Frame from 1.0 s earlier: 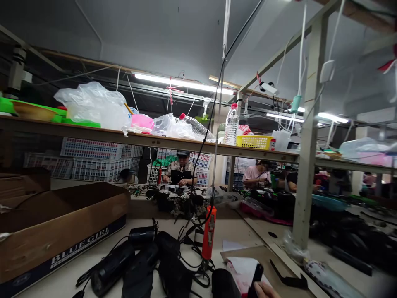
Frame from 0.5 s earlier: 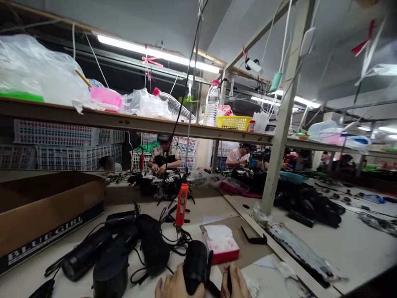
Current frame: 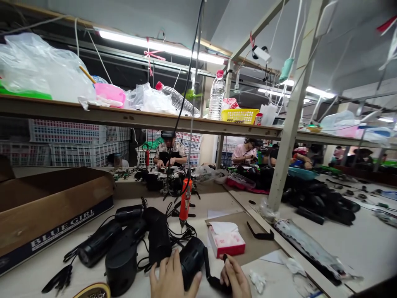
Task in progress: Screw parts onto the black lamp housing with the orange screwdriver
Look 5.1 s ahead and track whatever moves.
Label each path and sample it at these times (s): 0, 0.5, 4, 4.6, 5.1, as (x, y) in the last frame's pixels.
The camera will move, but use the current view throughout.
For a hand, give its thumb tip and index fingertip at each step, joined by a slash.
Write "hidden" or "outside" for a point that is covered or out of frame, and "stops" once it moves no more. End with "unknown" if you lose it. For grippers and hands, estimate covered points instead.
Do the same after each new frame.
black lamp housing: (192, 261) (186, 266) (172, 297) outside outside
black U-shaped bracket: (215, 281) (210, 296) hidden hidden hidden
left hand: (189, 270)/(177, 249) (181, 284)/(174, 253) outside/(161, 283) unknown
right hand: (227, 260)/(221, 258) (226, 262)/(218, 256) (180, 272)/(176, 267) (184, 279)/(178, 272) (187, 291)/(179, 279)

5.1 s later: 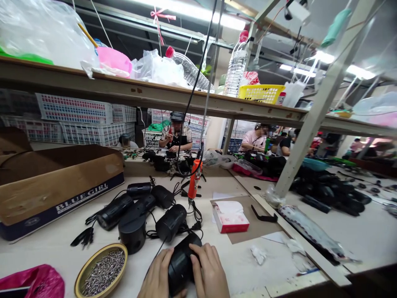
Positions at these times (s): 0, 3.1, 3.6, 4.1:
black lamp housing: (182, 262) (159, 250) (159, 250) hidden
orange electric screwdriver: (195, 179) (210, 231) (206, 233) (233, 215)
right hand: (195, 257)/(188, 247) (188, 228)/(185, 228) (183, 233)/(179, 232) (206, 210)/(205, 212)

